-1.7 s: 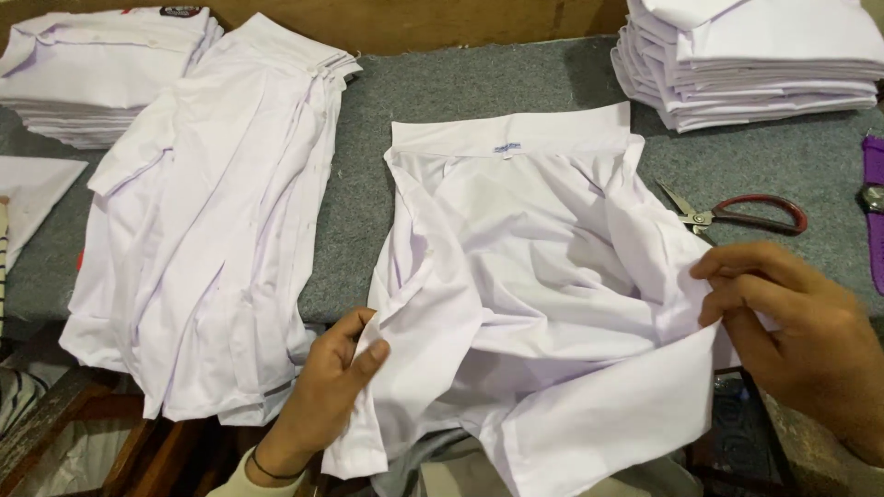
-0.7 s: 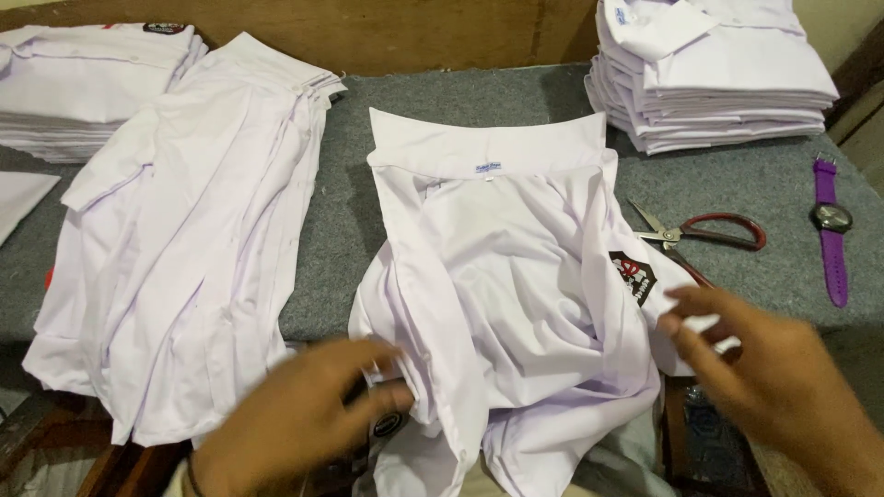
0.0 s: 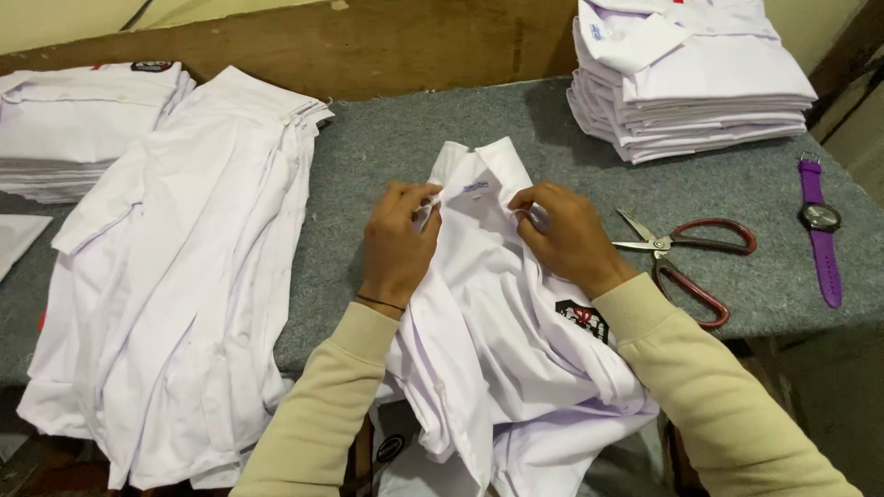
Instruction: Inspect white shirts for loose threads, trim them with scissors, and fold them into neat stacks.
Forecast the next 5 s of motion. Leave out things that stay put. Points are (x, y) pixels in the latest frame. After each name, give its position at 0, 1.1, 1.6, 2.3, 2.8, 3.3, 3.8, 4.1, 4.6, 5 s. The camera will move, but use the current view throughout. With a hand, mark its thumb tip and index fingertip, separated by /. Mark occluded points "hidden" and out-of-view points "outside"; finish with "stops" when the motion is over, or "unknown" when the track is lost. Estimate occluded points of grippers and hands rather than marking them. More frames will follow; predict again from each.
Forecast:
white shirt with black crest patch: (504, 324) (516, 325) (519, 320) (520, 317) (520, 317) (505, 320) stops
red-handled scissors: (684, 255) (684, 255) (679, 253) (693, 265) (650, 233) (544, 252) (523, 248) stops
left hand: (436, 208)/(439, 189) (461, 231)/(468, 221) (466, 236)/(467, 221) (455, 230)/(455, 234) (462, 236)/(461, 237) (457, 226)/(459, 227) (463, 226)/(464, 227) (466, 228)/(468, 229) stops
right hand: (524, 218)/(514, 201) (556, 214)/(544, 203) (676, 258)/(678, 225) (698, 296)/(693, 250) (639, 275)/(642, 224) (549, 281)/(543, 241) (531, 267)/(525, 238) (527, 270)/(523, 243) stops

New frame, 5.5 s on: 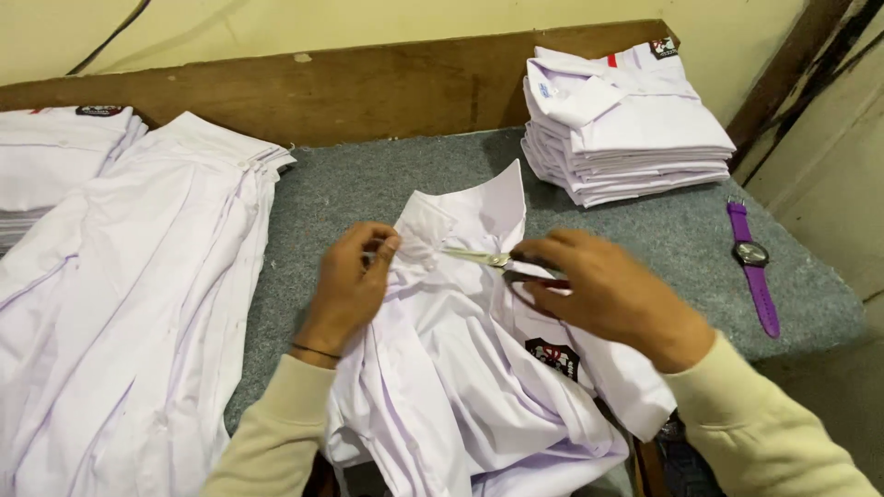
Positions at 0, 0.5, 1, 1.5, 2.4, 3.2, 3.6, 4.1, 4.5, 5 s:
red-handled scissors: (522, 269) (655, 280) stops
left hand: (392, 237)/(393, 238) (278, 468)/(267, 478) (407, 329)/(392, 260) (407, 312)/(405, 280) stops
right hand: (529, 290)/(515, 251) (648, 294)/(656, 275) (572, 326)/(569, 301) stops

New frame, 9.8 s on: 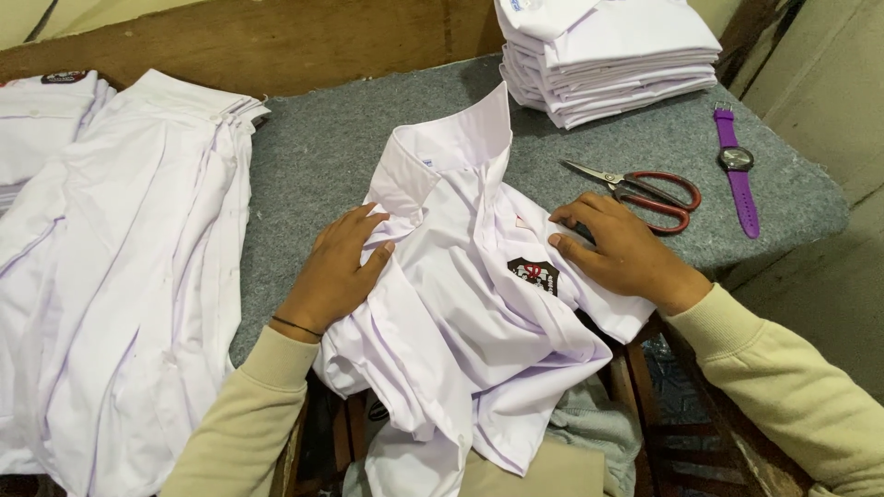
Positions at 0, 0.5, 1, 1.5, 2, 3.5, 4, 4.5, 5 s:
left hand: (391, 243)/(389, 217) (371, 236)/(379, 226) (322, 237)/(328, 190) (319, 211)/(326, 197) (316, 207)/(329, 208) (325, 211)/(337, 216) stops

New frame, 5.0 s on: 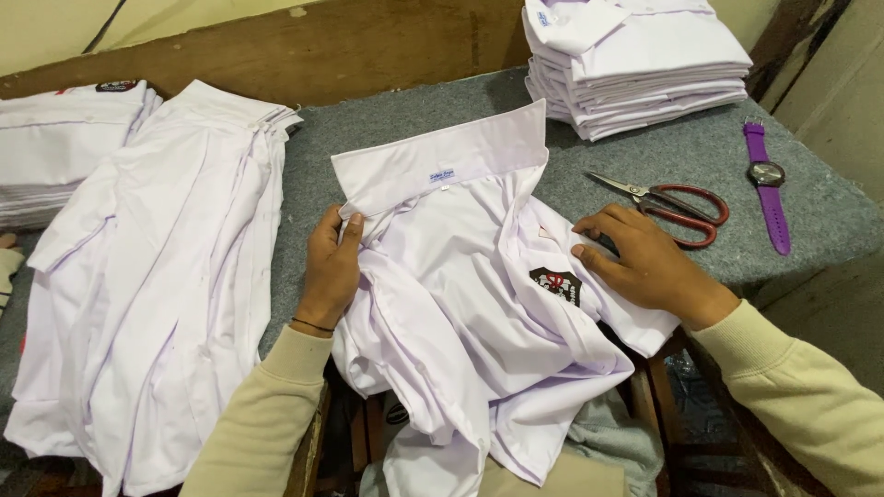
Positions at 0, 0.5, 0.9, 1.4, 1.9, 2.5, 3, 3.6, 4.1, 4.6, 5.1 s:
white shirt with black crest patch: (474, 294) (474, 295) (475, 296) (474, 296) (472, 295) (475, 299) (480, 306) (479, 310) (480, 316) stops
left hand: (353, 216)/(364, 221) (353, 216)/(364, 219) (357, 215)/(356, 204) (360, 217)/(358, 207) (337, 210)/(341, 211) (305, 212)/(269, 172) (321, 213)/(323, 191) (328, 212)/(319, 189) (322, 214)/(320, 210) (339, 220)/(340, 215) (334, 215)/(336, 209)
right hand: (578, 251)/(575, 236) (578, 251)/(574, 234) (579, 250)/(575, 233) (577, 250)/(572, 235) (565, 191)/(570, 158) (579, 173)/(586, 145) (603, 171)/(588, 149) (582, 164)/(580, 147) (572, 176)/(574, 170) (573, 177)/(577, 174) (562, 185)/(561, 184)

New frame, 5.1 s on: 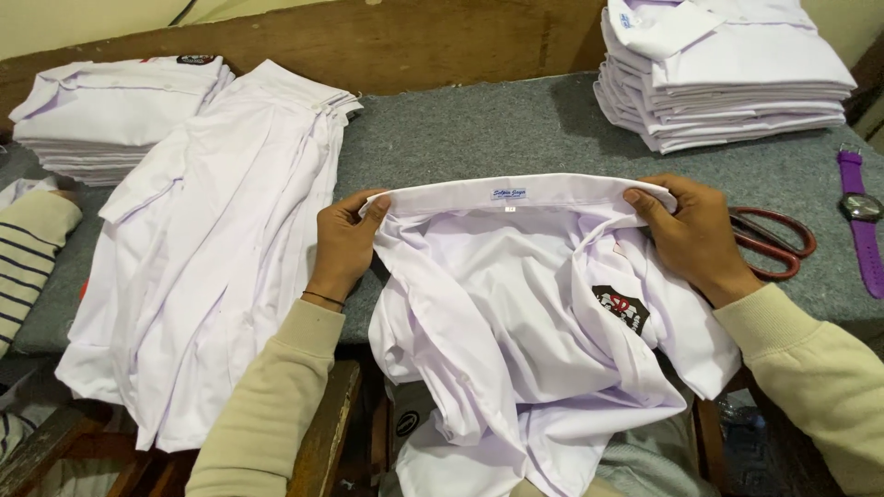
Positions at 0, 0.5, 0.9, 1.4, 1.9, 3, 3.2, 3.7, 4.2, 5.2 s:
white shirt with black crest patch: (525, 324) (523, 325) (523, 324) (526, 325) (525, 330) (525, 324) (523, 326) (517, 251) (503, 205) (491, 183)
left hand: (388, 199)/(390, 194) (387, 198)/(389, 189) (387, 195)/(389, 186) (393, 200)/(397, 192) (418, 213)/(417, 213) (506, 214)/(504, 209) (492, 205)/(480, 207) (460, 118)/(440, 130) (454, 114)/(430, 144) (458, 122)/(443, 128)
right hand: (630, 193)/(628, 192) (633, 178)/(631, 180) (649, 172)/(639, 176) (647, 179)/(643, 177) (619, 208)/(620, 202) (524, 215)/(529, 215) (533, 206)/(538, 207) (515, 124)/(538, 115) (506, 122)/(521, 134) (501, 110)/(514, 116)

